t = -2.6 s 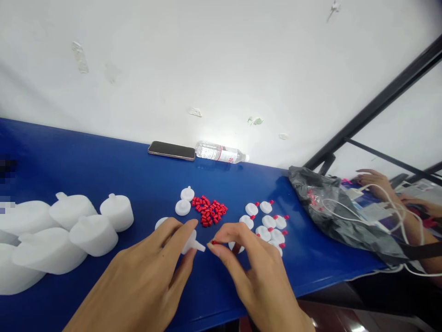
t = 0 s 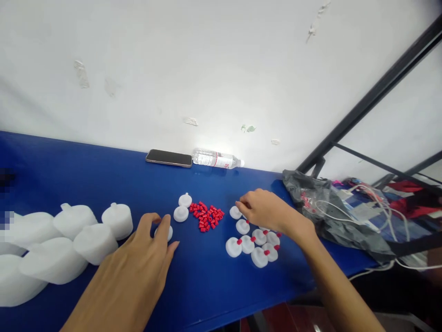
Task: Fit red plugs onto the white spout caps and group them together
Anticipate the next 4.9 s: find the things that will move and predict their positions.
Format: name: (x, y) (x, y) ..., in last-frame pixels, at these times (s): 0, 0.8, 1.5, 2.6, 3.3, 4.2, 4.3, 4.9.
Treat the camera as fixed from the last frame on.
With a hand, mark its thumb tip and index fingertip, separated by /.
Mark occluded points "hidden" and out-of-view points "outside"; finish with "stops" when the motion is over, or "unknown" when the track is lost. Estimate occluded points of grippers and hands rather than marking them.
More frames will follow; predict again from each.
white spout cap: (166, 232) (180, 235) (186, 235) (199, 255) (200, 263) hidden hidden hidden
white spout cap: (181, 214) (181, 214) (181, 214) (181, 214) (181, 214) (181, 214) (180, 214) (183, 228)
small red plug: hidden (215, 221) (214, 231) (217, 244) hidden hidden hidden hidden
left hand: (152, 247)/(169, 226) (177, 239)/(186, 223) (192, 245)/(191, 220) (193, 264)/(206, 253) (191, 261)/(207, 245) (176, 243)/(189, 219) (174, 244)/(189, 217) (186, 243)/(182, 226)
right hand: (240, 201)/(254, 216) (221, 222)/(217, 224) (220, 232)/(215, 235) (219, 230)/(224, 265) (216, 238)/(213, 272) (229, 210)/(227, 217) (228, 213)/(225, 217) (235, 212)/(231, 217)

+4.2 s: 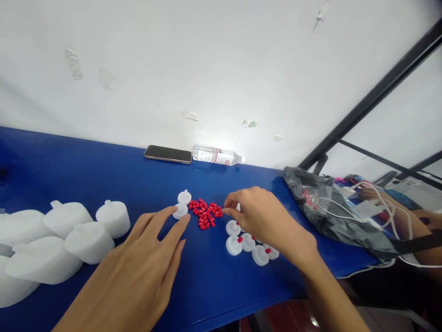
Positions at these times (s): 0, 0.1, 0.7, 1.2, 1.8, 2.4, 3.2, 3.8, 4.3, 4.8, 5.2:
white spout cap: (180, 211) (180, 211) (185, 226) (191, 231) (192, 233) (188, 238) (192, 244) (176, 251) (234, 204) (231, 215) (231, 216)
small red plug: hidden hidden (228, 207) (228, 226) (207, 230) (212, 238) (217, 233) hidden hidden hidden hidden
left hand: (176, 241)/(188, 217) (173, 242)/(189, 215) (185, 242)/(182, 224) (174, 239)/(185, 213) (187, 242)/(193, 225) (181, 243)/(183, 223) (188, 249)/(185, 227) unknown
right hand: (230, 208)/(228, 214) (229, 210)/(226, 214) (236, 210)/(232, 215) (229, 225)/(230, 230) (205, 234)/(203, 233) (205, 239)/(204, 243) (205, 233)/(208, 238) (193, 233)/(219, 258) (241, 199)/(257, 226) (240, 213)/(240, 217) (196, 198)/(208, 202)

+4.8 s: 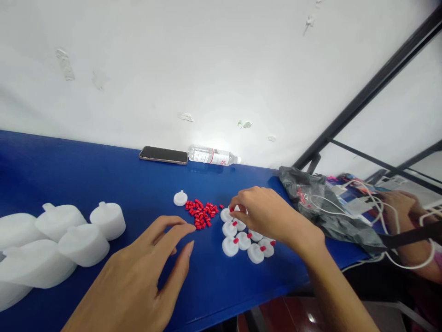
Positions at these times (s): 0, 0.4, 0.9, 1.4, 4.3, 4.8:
white spout cap: (180, 198) (180, 198) (176, 207) (177, 234) (220, 189) (223, 202)
left hand: (189, 243)/(198, 224) (189, 251)/(187, 229) (173, 226)/(164, 190) (182, 237)/(176, 219) (154, 257)/(175, 233) unknown
right hand: (236, 213)/(235, 217) (191, 198)/(204, 202) (180, 198)/(194, 210) (229, 197)/(227, 200) (229, 190)/(231, 191) (228, 198)/(228, 199)

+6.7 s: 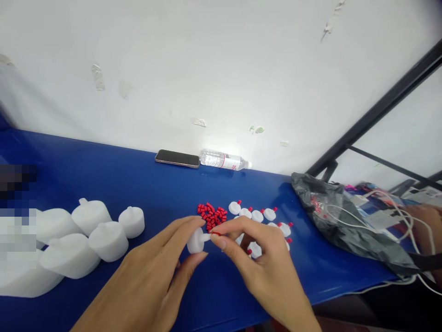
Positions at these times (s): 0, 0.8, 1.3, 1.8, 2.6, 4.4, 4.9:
white spout cap: (197, 241) (210, 251) (225, 244) (227, 248) stops
white spout cap: (131, 218) (131, 218) (135, 217) (179, 244) (192, 240) (230, 222) (228, 230)
small red plug: (215, 235) (228, 240) (234, 242) stops
small red plug: hidden hidden hidden hidden (226, 210) (244, 222) hidden
left hand: (204, 247)/(205, 224) (204, 269)/(205, 224) (135, 224)/(146, 198) (163, 242)/(187, 225) (189, 242)/(195, 221) (168, 237)/(178, 207) unknown
right hand: (213, 236)/(207, 240) (226, 244)/(231, 270) (235, 241)/(231, 248) (238, 222)/(234, 227) (231, 212)/(223, 209) (242, 221)/(239, 227) (236, 223)/(227, 224)

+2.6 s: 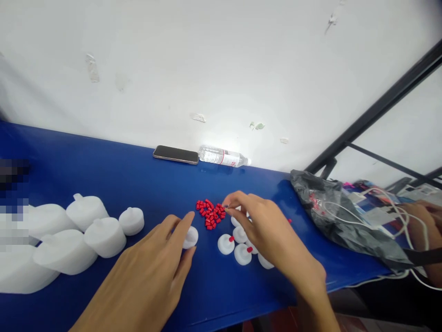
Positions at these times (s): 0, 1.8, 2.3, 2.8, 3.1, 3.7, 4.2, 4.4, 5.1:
white spout cap: (190, 237) (229, 218) (228, 226) stops
white spout cap: (131, 219) hidden hidden hidden (185, 246) (187, 238) (189, 234) (189, 241) (186, 241)
small red plug: (224, 207) (243, 218) hidden hidden hidden hidden hidden hidden hidden
small red plug: hidden hidden hidden hidden hidden (218, 218) (220, 210) (207, 216) hidden
left hand: (187, 239)/(194, 218) (166, 233)/(176, 203) unknown
right hand: (230, 209)/(221, 206) (241, 218)/(238, 224) (235, 219)/(226, 221) (229, 217)/(225, 216) (222, 218)/(219, 227) (225, 219)/(218, 224) (226, 209)/(216, 210) (214, 218)/(202, 216) (196, 234)/(196, 238)

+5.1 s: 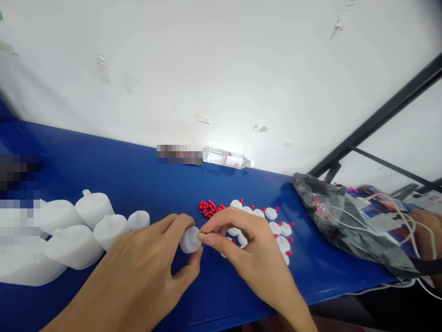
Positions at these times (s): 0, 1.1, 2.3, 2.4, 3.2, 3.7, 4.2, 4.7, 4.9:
white spout cap: (191, 240) (202, 245) (212, 253) stops
white spout cap: (138, 219) (138, 219) (138, 219) (146, 222) (182, 245) (187, 235) (184, 234) (183, 233) (185, 245)
small red plug: hidden hidden hidden hidden (225, 208) (217, 204) (199, 228) hidden hidden
left hand: (185, 238)/(193, 231) (199, 256)/(197, 229) (141, 204)/(155, 202) (134, 206)/(159, 200) (173, 244)/(182, 239) (192, 237)/(197, 223) (196, 236)/(195, 208) (193, 244)/(192, 213) (182, 251)/(194, 221)
right hand: (200, 233)/(200, 238) (210, 229)/(220, 258) (208, 242)/(205, 241) (223, 220)/(216, 224) (235, 210)/(227, 216) (223, 204)/(209, 201) (191, 229)/(187, 232) (202, 223)/(213, 253) (202, 229)/(221, 260)

